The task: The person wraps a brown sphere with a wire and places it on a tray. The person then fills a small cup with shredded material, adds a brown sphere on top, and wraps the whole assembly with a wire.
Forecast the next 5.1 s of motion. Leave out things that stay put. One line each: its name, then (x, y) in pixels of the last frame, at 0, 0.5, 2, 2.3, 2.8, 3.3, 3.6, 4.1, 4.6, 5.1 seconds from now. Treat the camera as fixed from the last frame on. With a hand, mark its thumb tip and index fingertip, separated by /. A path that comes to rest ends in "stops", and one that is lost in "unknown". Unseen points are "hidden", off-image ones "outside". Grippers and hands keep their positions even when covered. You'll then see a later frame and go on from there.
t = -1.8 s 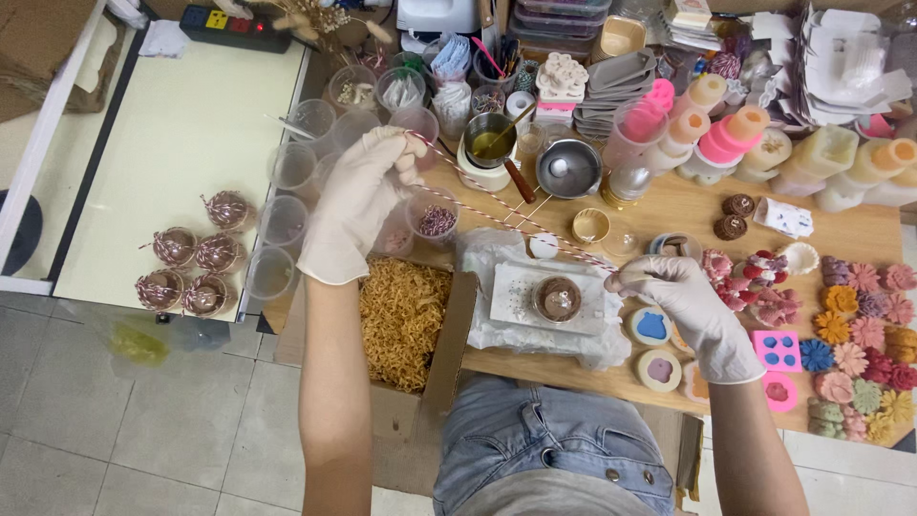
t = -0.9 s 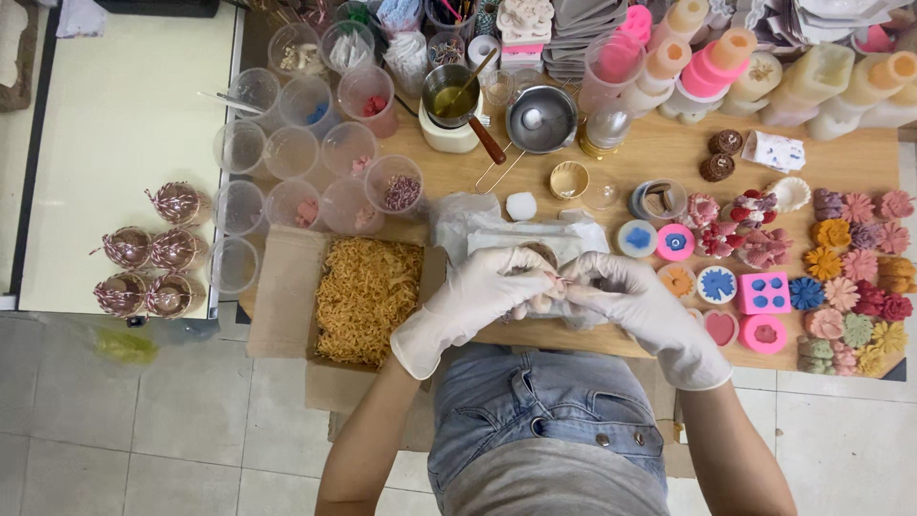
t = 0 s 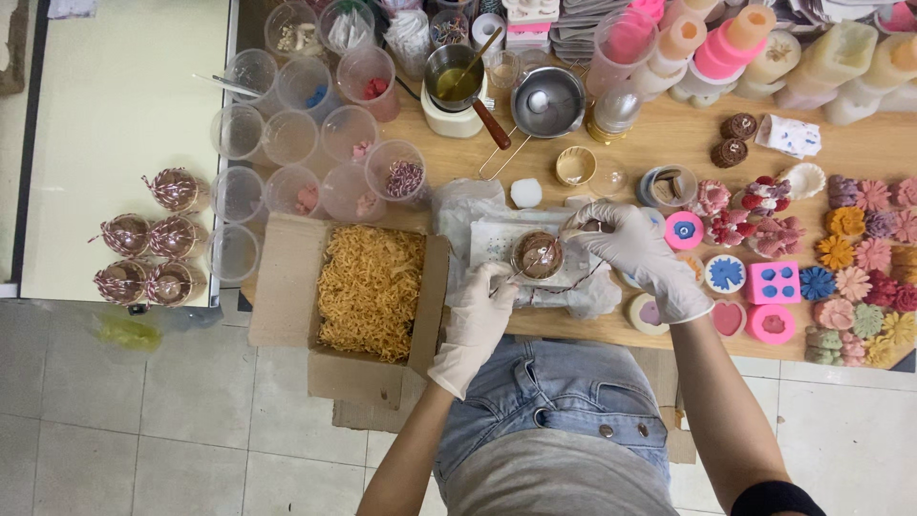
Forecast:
brown sphere in a small basket: (537, 255) (543, 260) (528, 259) (515, 250) (523, 256) (522, 243) (519, 241) (528, 257) (531, 260) (545, 267)
red and white twine: (562, 287) (568, 288) (526, 255) (513, 256) (524, 272) (528, 269) (519, 281) (525, 270) (522, 267) (542, 270)
left hand: (513, 285)/(504, 271) (553, 255)/(535, 220) (530, 258)/(520, 233) (514, 245)/(512, 232) (526, 251)/(520, 232) (517, 238)/(509, 219) (517, 237)/(508, 212) (524, 250)/(522, 231) (521, 253)/(528, 237) (546, 258)/(550, 251)
right hand: (571, 241)/(569, 233) (573, 239)/(568, 230) (532, 265)/(527, 253) (533, 282)/(533, 276) (538, 295)/(543, 285) (543, 313)/(540, 282) (548, 342)/(545, 318) (538, 288)/(527, 274) (552, 263)/(538, 257) (564, 259)/(552, 253)

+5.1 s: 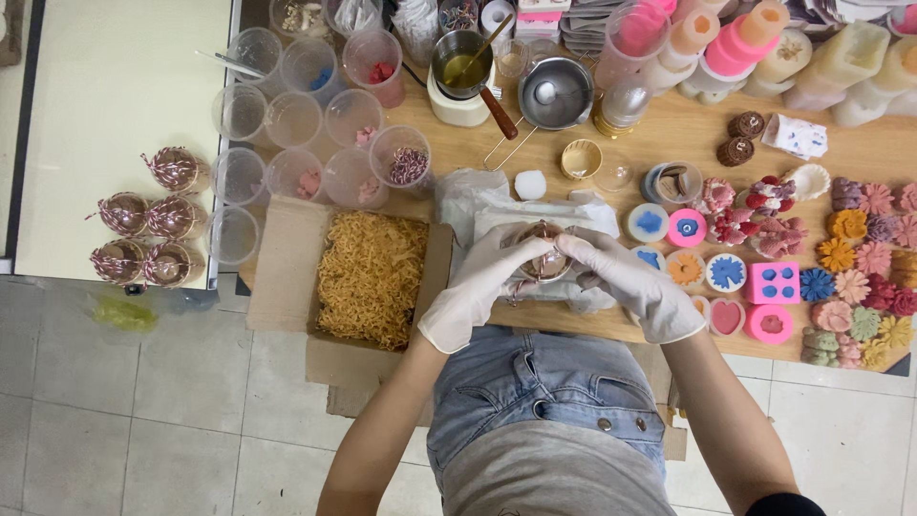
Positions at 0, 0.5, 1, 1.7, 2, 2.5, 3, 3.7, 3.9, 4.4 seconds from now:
red and white twine: (542, 254) (555, 249) (550, 246) (581, 243) (580, 245) (551, 241) (582, 242) (586, 230) stops
left hand: (546, 241)/(549, 235) (556, 248)/(531, 255) (549, 243)/(555, 229) (547, 237)/(532, 212) (511, 239)/(499, 213) (454, 234)/(439, 228) (562, 237)/(568, 225) (584, 241)/(589, 239) (578, 240)/(583, 232) (570, 237)/(577, 231)
right hand: (564, 244)/(552, 238) (572, 240)/(566, 253) (565, 242)/(569, 235) (606, 262)/(598, 229) (624, 249)/(620, 238) (640, 243)/(639, 226) (605, 250)/(605, 238) (611, 225)/(605, 194) (594, 241)/(593, 226) (590, 238)/(590, 226)

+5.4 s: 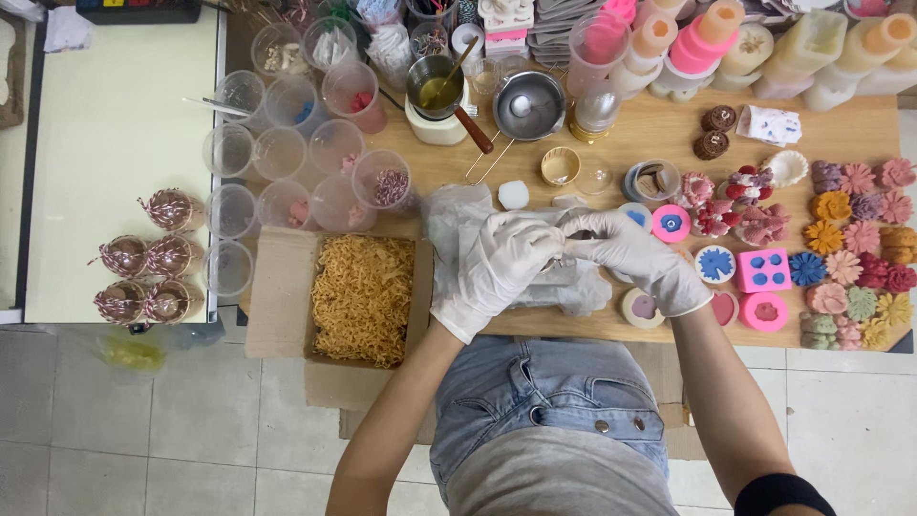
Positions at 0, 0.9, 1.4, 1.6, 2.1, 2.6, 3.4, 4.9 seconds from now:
red and white twine: (559, 249) (541, 229) (546, 230) (547, 231) (537, 240) (535, 238) (538, 234) (524, 232)
left hand: (552, 260)/(556, 249) (516, 261)/(511, 253) (516, 264)/(511, 256) (514, 262)/(506, 259) (511, 260)/(506, 252) (508, 249)/(509, 243) (529, 237)/(528, 228) (524, 233)/(526, 229)
right hand: (566, 253)/(555, 243) (557, 215)/(553, 216) (572, 213)/(566, 210) (575, 213)/(569, 212) (561, 233)/(554, 217) (560, 237)/(560, 228) (549, 229)/(548, 223) (520, 274)/(527, 227)

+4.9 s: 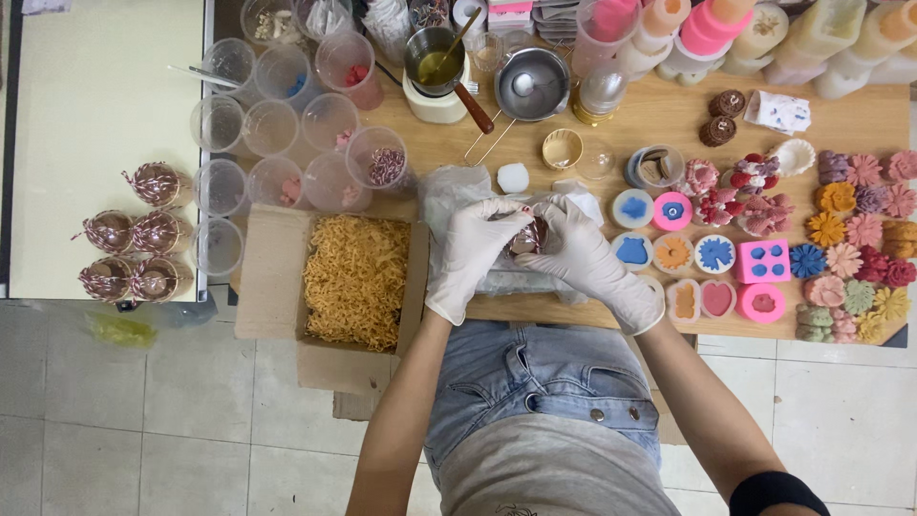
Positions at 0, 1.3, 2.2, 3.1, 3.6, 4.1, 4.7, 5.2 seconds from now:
left hand: (526, 218)/(528, 213) (517, 223)/(517, 215) (519, 229)/(515, 218) (513, 231)/(506, 223) (514, 234)/(517, 219) (518, 236)/(516, 225) stops
right hand: (521, 260)/(529, 212) (528, 225)/(525, 220) (541, 228)/(533, 226) (529, 238)/(529, 227) (528, 234)/(533, 211) (526, 245)/(530, 227) stops

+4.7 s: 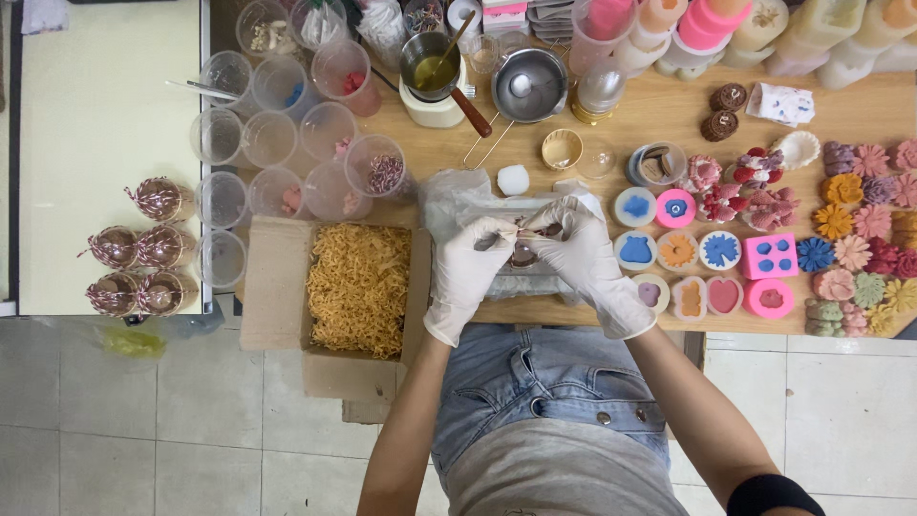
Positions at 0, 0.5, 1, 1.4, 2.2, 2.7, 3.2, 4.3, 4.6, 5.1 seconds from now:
brown sphere in a small basket: (521, 251) (521, 251) (521, 251) (521, 251) (521, 251) (521, 251) (521, 251) (497, 259) (397, 307) (3, 305)
red and white twine: (519, 232) (518, 237) (517, 238) (516, 239) (520, 236) (518, 235) (520, 235) (508, 247) (422, 286) (18, 292)
left hand: (511, 239)/(513, 231) (510, 238)/(508, 229) (508, 243)/(508, 233) (509, 240)/(507, 231) (513, 242)/(508, 237) (507, 244)/(504, 238) (499, 249)/(495, 242) (519, 283)/(477, 234) (448, 317)/(375, 282) (71, 307)/(4, 273)
right hand: (523, 239)/(530, 235) (521, 245)/(525, 237) (526, 245)/(522, 240) (523, 246)/(526, 235) (527, 247)/(525, 233) (530, 240)/(528, 237) (544, 230)/(543, 226) (534, 283)/(528, 232) (495, 316)/(486, 239) (476, 212)/(479, 206)

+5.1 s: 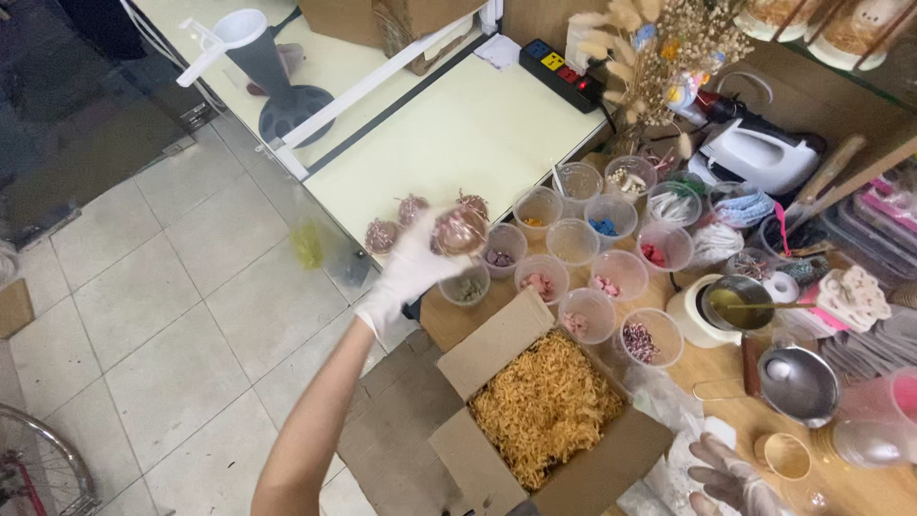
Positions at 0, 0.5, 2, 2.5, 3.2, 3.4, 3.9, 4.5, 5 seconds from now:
brown sphere in a small basket: (458, 232) (435, 169) (512, 191) stops
red and white twine: (458, 226) (436, 165) (512, 187) stops
small tan basket cup: (784, 456) (784, 456) (784, 456) (801, 441) (778, 506) (790, 510) stops
small white pad: (719, 431) (719, 431) (719, 431) (719, 431) (719, 431) (719, 431) (742, 426) (755, 503) (703, 470)
left hand: (474, 263)/(460, 208) (442, 192)/(442, 161) (674, 369)/(688, 342) outside outside outside outside outside outside/(707, 497)
right hand: (722, 450)/(713, 439) (689, 438)/(698, 432) outside/(833, 502) (805, 458)/(851, 430) outside/(818, 476) outside/(846, 483) (755, 438)/(754, 427) outside outside

